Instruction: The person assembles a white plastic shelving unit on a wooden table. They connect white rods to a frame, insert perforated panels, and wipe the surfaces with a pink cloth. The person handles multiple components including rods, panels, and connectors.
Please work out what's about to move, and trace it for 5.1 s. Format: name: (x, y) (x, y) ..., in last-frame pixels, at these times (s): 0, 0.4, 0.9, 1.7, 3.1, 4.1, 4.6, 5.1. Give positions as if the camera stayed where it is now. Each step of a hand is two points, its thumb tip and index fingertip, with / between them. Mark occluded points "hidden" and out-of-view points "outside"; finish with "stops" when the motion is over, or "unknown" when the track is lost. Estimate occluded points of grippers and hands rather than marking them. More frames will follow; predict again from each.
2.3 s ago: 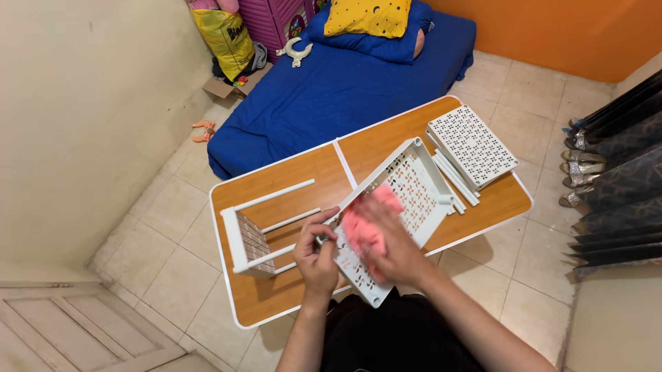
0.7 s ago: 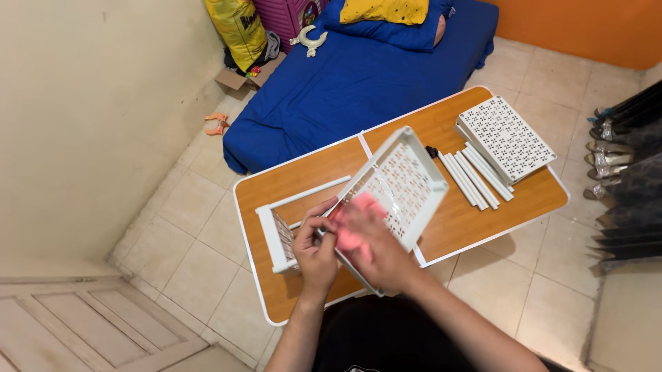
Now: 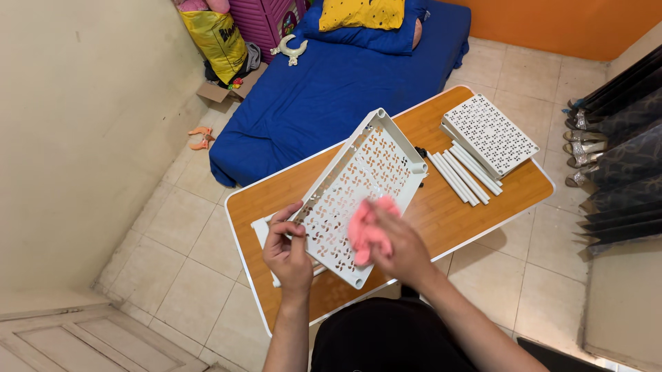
white perforated shelf tray: (360, 198) (380, 214) (392, 199) (362, 194) (376, 208) (376, 188) (366, 207) (367, 213)
pink cloth: (370, 227) (416, 180) (361, 225) (350, 243) (370, 193) (354, 234) (457, 214) (473, 189)
left hand: (301, 226)/(300, 231) (325, 234)/(327, 236) (335, 232)/(339, 231) (312, 233)/(315, 236) (306, 224)/(311, 220) (318, 220)/(321, 215) (292, 211)/(269, 197) (280, 214)/(289, 204)
right hand: (369, 240)/(362, 221) (424, 179)/(422, 153) (354, 246)/(342, 217) (354, 261)/(341, 239) (366, 200)/(359, 175) (344, 271)/(331, 236) (437, 226)/(434, 197) (472, 191)/(476, 174)

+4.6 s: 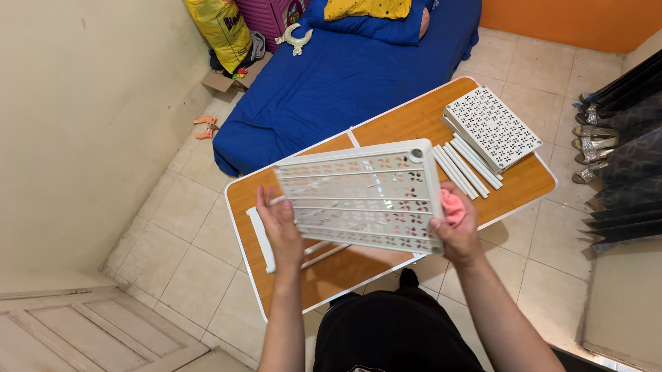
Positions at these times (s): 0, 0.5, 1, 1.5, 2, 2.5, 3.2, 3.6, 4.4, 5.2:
white perforated shelf tray: (360, 198) (361, 204) (382, 195) (362, 199) (343, 180) (355, 226) (350, 181) (351, 180) (373, 212) (362, 217)
pink cloth: (451, 208) (469, 184) (359, 220) (417, 162) (356, 218) (407, 168) (372, 237) (411, 177) (352, 229) (360, 199)
left hand: (287, 201)/(265, 186) (275, 204)/(285, 194) (324, 212)/(336, 211) (290, 214)/(320, 207) (258, 220)/(282, 195) (302, 224)/(328, 222) (288, 206)/(307, 193) (261, 218)/(284, 196) (305, 217)/(331, 216) (304, 220)/(331, 218)
right hand: (430, 220)/(429, 191) (468, 185)/(472, 168) (341, 237)/(333, 214) (404, 162)/(406, 140) (332, 235)/(319, 212) (403, 167)/(397, 151) (357, 267)/(340, 263) (403, 192)/(403, 175) (337, 244)/(325, 235) (359, 205)/(355, 181)

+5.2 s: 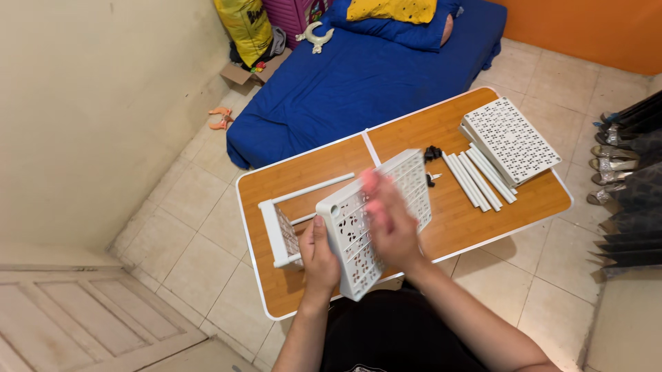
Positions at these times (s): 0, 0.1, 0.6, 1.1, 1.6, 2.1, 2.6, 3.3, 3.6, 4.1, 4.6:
white perforated shelf tray: (374, 220) (369, 224) (336, 215) (356, 235) (349, 178) (357, 178) (360, 227) (375, 213) (354, 201) (340, 180) (345, 204)
pink cloth: (375, 202) (355, 225) (360, 226) (434, 190) (408, 196) (362, 228) (391, 202) (383, 206) (423, 181) (349, 243) (421, 190)
left hand: (316, 219)/(342, 219) (308, 218)/(333, 217) (253, 231)/(280, 216) (276, 235)/(306, 230) (272, 227)/(290, 201) (319, 213)/(335, 206) (300, 227)/(325, 226) (294, 220)/(317, 208) (271, 227)/(295, 207) (265, 225)/(283, 201) (256, 217)/(284, 197)
right hand: (374, 208)/(371, 183) (343, 241)/(333, 220) (345, 234)/(344, 211) (431, 185)/(439, 162) (400, 202)/(408, 173) (347, 255)/(332, 231) (391, 184)/(384, 165) (364, 215)/(364, 179) (419, 175)/(425, 145) (327, 272)/(317, 255) (420, 185)/(421, 165)

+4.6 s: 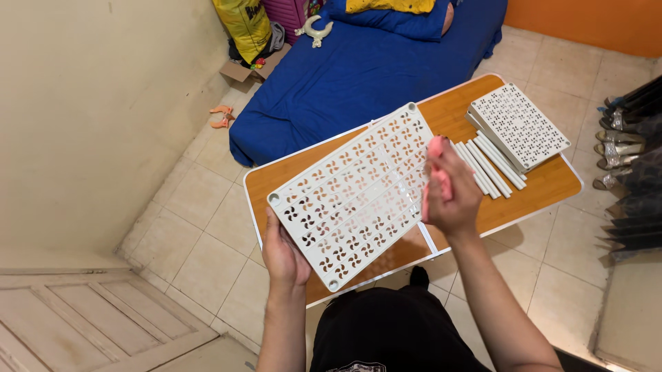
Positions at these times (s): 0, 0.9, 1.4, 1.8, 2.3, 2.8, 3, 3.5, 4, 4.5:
white perforated shelf tray: (357, 194) (394, 207) (379, 228) (407, 225) (390, 220) (394, 230) (390, 236) (372, 232) (406, 239) (390, 216)
pink cloth: (435, 178) (380, 215) (423, 198) (420, 220) (441, 199) (413, 215) (420, 219) (433, 231) (419, 235) (469, 179)
left hand: (268, 210)/(294, 190) (354, 219)/(368, 213) (365, 238)/(359, 231) (384, 270)/(371, 236) (360, 257)/(356, 241) (415, 239)/(388, 227) (396, 235)/(381, 242) (325, 234)/(328, 246) (385, 269)/(370, 249) (320, 228)/(333, 211)
right hand: (434, 172)/(434, 152) (362, 225)/(354, 209) (411, 178)/(413, 182) (386, 217)/(393, 222) (436, 173)/(428, 173) (395, 208)/(398, 209) (398, 211)/(405, 212) (442, 199)/(427, 195) (408, 225)/(408, 226) (473, 159)/(471, 144)

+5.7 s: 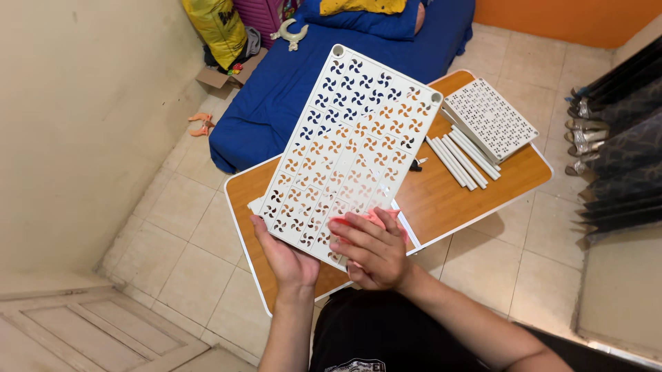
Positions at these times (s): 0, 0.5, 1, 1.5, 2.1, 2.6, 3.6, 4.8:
white perforated shelf tray: (346, 160) (362, 176) (367, 176) (348, 203) (386, 205) (366, 189) (359, 217) (370, 203)
pink cloth: (367, 227) (448, 151) (360, 219) (405, 162) (372, 209) (430, 182) (416, 201) (381, 215)
left hand: (252, 218)/(282, 187) (263, 214)/(299, 188) (288, 218)/(314, 203) (288, 237)/(311, 228) (300, 224)/(332, 216) (281, 237)/(307, 225) (325, 237)/(322, 226) (320, 232)/(344, 212)
right hand: (355, 255)/(338, 237) (448, 129)/(440, 108) (323, 248)/(305, 220) (406, 124)/(402, 103) (346, 212)/(334, 203) (449, 141)/(444, 123) (421, 161)/(411, 151) (331, 233)/(325, 203)

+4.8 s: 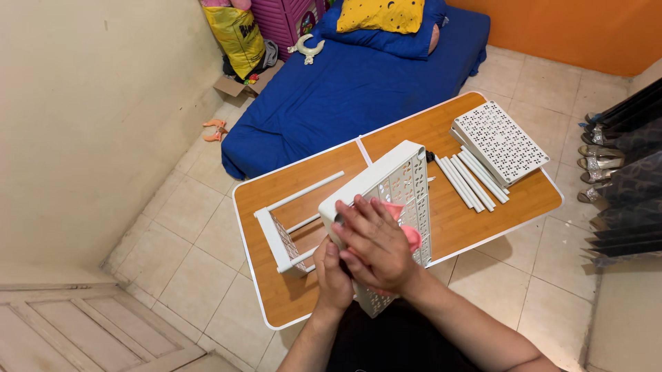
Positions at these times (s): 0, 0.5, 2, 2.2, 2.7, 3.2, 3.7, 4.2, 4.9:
white perforated shelf tray: (380, 219) (298, 205) (364, 203) (374, 209) (332, 206) (333, 215) (424, 186) (423, 178) (412, 187)
pink cloth: (393, 234) (386, 233) (399, 206) (390, 207) (383, 237) (401, 268) (472, 263) (485, 262) (462, 288)
left hand: (329, 247)/(353, 227) (246, 263)/(261, 220) (332, 240)/(353, 224) (346, 238)/(370, 245) (313, 231)/(317, 218) (311, 231)/(276, 209) (423, 223)/(375, 176) (422, 205)/(378, 181) (403, 232)/(366, 203)
right hand: (342, 249)/(337, 219) (372, 203)/(374, 174) (400, 175)/(419, 136) (380, 192)/(397, 149) (355, 228)/(354, 199) (390, 224)/(389, 212) (477, 211)/(470, 208) (480, 220)/(474, 212) (458, 247)/(456, 240)

